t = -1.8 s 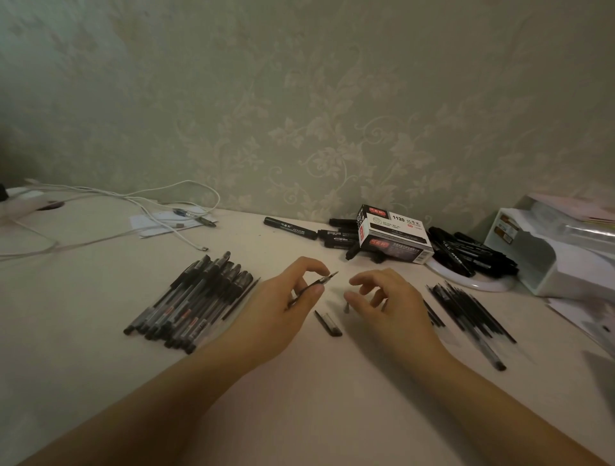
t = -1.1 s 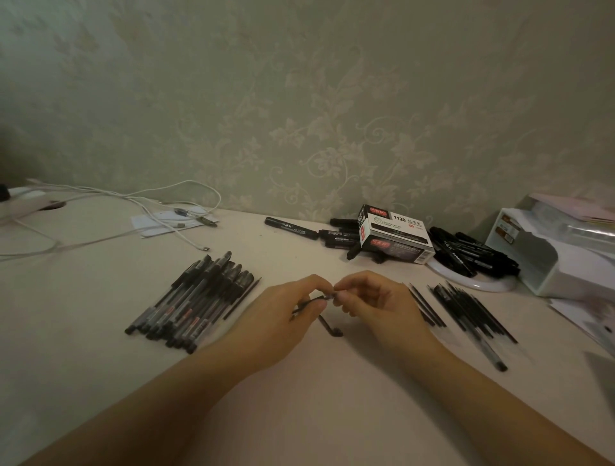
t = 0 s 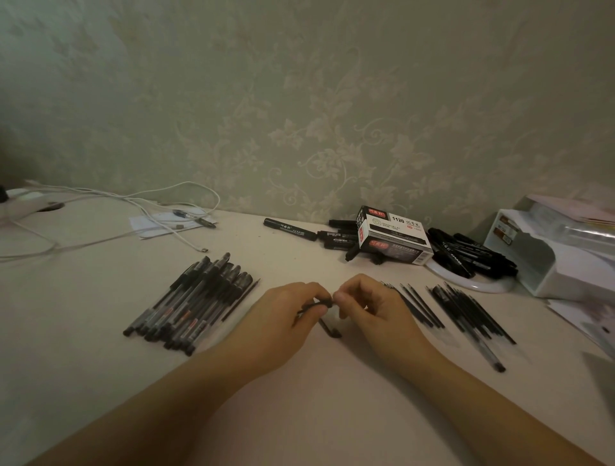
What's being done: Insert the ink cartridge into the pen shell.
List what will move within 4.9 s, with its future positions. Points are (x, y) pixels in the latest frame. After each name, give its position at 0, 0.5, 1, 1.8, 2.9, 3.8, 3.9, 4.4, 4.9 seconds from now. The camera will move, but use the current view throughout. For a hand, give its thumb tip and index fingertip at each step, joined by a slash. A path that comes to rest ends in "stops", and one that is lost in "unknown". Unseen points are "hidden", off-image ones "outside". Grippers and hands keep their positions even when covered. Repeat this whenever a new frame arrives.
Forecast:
clear gel pen with black grip: (306, 308) (307, 309) (309, 308) (293, 291) (304, 302) (315, 299) (315, 292) (215, 247) (224, 272)
clear pen cap with black clip: (330, 327) (330, 327) (330, 327) (325, 321) (332, 298) (337, 298) (344, 287) (235, 236) (234, 268)
silver pen tip cone: (335, 301) (338, 302) (335, 302) (321, 279) hidden hidden hidden hidden hidden
left hand: (327, 302)/(335, 297) (328, 303)/(338, 297) (329, 301)/(337, 302) (309, 285)/(315, 284) (319, 297)/(323, 299) (327, 295)/(328, 299) (327, 289)/(328, 290) (219, 240)/(217, 242) (224, 271)/(221, 268)
right hand: (332, 294)/(333, 303) (336, 292)/(336, 308) (334, 292)/(333, 309) (313, 319)/(331, 311) (342, 295)/(333, 287) (338, 290)/(334, 291) (341, 282)/(339, 278) (345, 283)/(343, 283) (344, 286)/(341, 285)

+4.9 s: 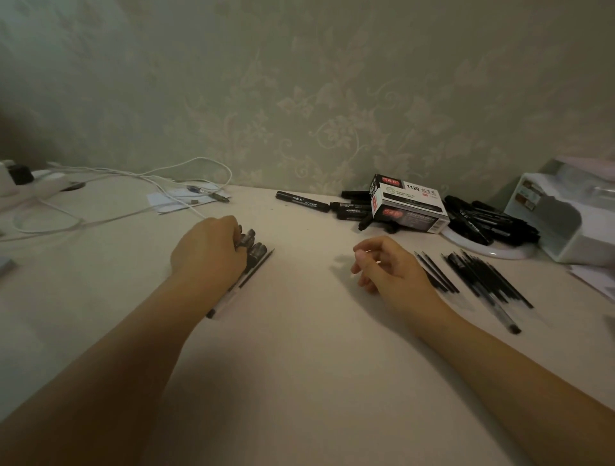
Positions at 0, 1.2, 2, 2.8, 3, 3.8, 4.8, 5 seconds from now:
clear gel pen with black grip: (493, 303) (463, 267) (344, 292) (327, 277) (328, 273) (317, 266) (329, 268) (330, 267)
clear pen cap with black clip: (456, 261) (452, 258) (361, 242) (351, 269) (352, 266) (376, 260) hidden hidden
silver pen tip cone: hidden hidden hidden hidden hidden (335, 265) (347, 272) (348, 270)
left hand: (238, 241)/(236, 238) (320, 269)/(319, 268) (350, 261)/(350, 262) (344, 279)/(343, 277) (346, 276)/(340, 280) (327, 266)/(326, 269) (341, 270)/(339, 275) (338, 267)/(337, 276)
right hand: (357, 252)/(354, 252) (458, 264)/(464, 264) (355, 255)/(350, 257) (340, 269)/(342, 270) (341, 266)/(348, 271) (363, 263)/(359, 255) (346, 265)/(343, 275) (342, 272)/(340, 265)

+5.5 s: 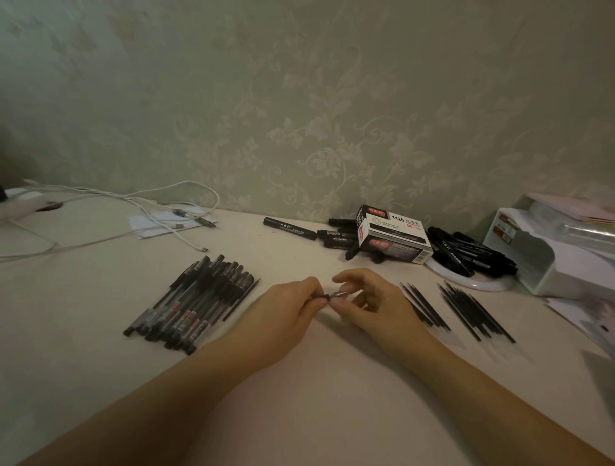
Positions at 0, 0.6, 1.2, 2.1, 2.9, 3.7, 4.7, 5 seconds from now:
clear gel pen with black grip: (315, 297) (315, 296) (305, 293) (301, 294) (310, 287) (287, 270) (293, 272) (296, 285)
silver pen tip cone: (337, 295) (335, 293) (354, 285) (329, 305) stops
thin black ink cartridge: hidden hidden (330, 286) (325, 287) (423, 261) hidden hidden hidden
thin black ink cartridge: hidden hidden hidden hidden hidden (407, 290) (319, 283) (369, 269)
left hand: (327, 297)/(323, 303) (328, 295)/(323, 301) (321, 290)/(316, 297) (317, 288)/(310, 295) (321, 283)/(321, 288) (297, 274)/(289, 273) (321, 276)/(317, 286) (317, 277)/(325, 273)
right hand: (329, 296)/(330, 285) (337, 290)/(335, 296) (350, 276)/(350, 277) (335, 300)/(324, 296) (439, 232)/(431, 233) (385, 279)/(392, 272) (327, 276)/(320, 280) (378, 258)/(365, 264)

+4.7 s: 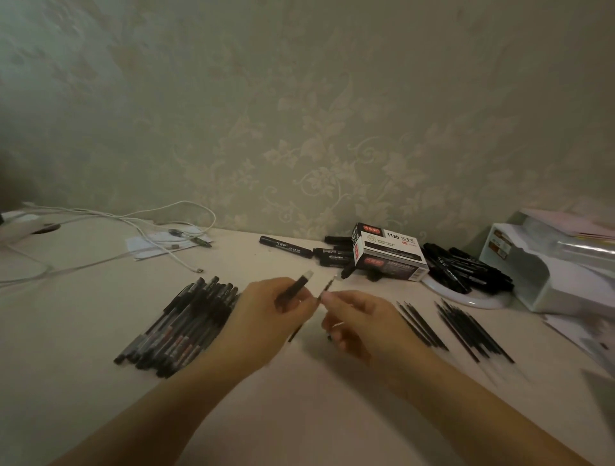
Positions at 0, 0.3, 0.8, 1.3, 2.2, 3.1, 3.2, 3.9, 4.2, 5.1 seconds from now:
clear gel pen with black grip: (287, 295) (290, 308) (293, 316) (292, 317) (288, 315) (289, 316) (291, 317) (293, 322) (292, 320) (304, 321)
silver pen tip cone: (327, 329) (327, 329) (327, 329) (327, 329) (327, 329) (330, 322) (332, 322) (334, 302) (331, 301) (329, 317)
thin black ink cartridge: (313, 306) (364, 290) (360, 286) (359, 286) (357, 281) (316, 300) (319, 302) (324, 307) (324, 303) hidden
left hand: (315, 299)/(311, 310) (311, 300)/(319, 295) (315, 305)/(328, 301) (314, 305)/(328, 301) (307, 303)/(320, 299) (307, 306)/(316, 302) (310, 309)/(319, 305) (318, 311)/(327, 308) (316, 309)/(326, 305) (323, 318)/(330, 313)
right hand: (321, 299)/(315, 302) (372, 278)/(360, 285) (381, 274)/(368, 277) (381, 275)/(368, 278) (374, 269)/(364, 271) (323, 320)/(328, 324) (326, 321)/(328, 325) (340, 298)/(332, 296) (336, 299)/(330, 297) (328, 302)/(332, 330)

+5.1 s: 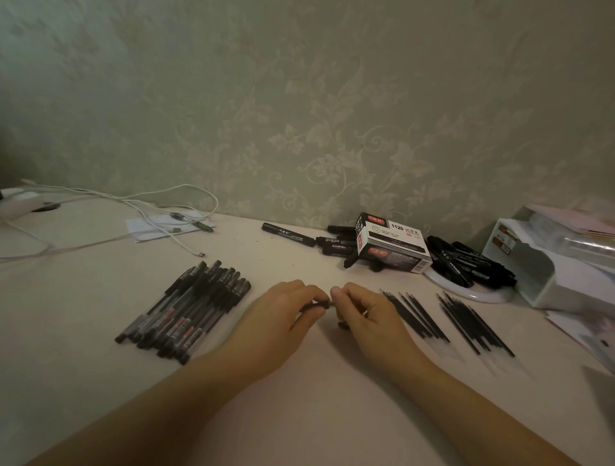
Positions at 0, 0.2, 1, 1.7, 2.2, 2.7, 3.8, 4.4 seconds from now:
clear gel pen with black grip: (307, 307) (305, 307) (302, 304) (291, 298) (290, 301) (293, 304) (303, 307) (277, 282)
clear pen cap with black clip: (345, 325) (345, 325) (345, 325) (345, 325) (349, 303) (352, 282) (329, 301) (293, 268)
silver pen tip cone: (332, 304) (329, 303) (328, 299) (321, 289) (321, 293) (325, 296) hidden hidden
left hand: (326, 305)/(333, 300) (324, 306)/(330, 301) (322, 301)/(328, 296) (310, 292)/(313, 290) (310, 294)/(312, 293) (314, 297)/(319, 294) (321, 300)/(313, 315) (282, 273)/(279, 270)
right hand: (331, 290)/(335, 317) (329, 291)/(328, 301) (330, 292)/(325, 299) (351, 301)/(345, 290) (344, 306)/(343, 302) (364, 281)/(360, 278) (333, 298)/(333, 297) (350, 292)/(346, 281)

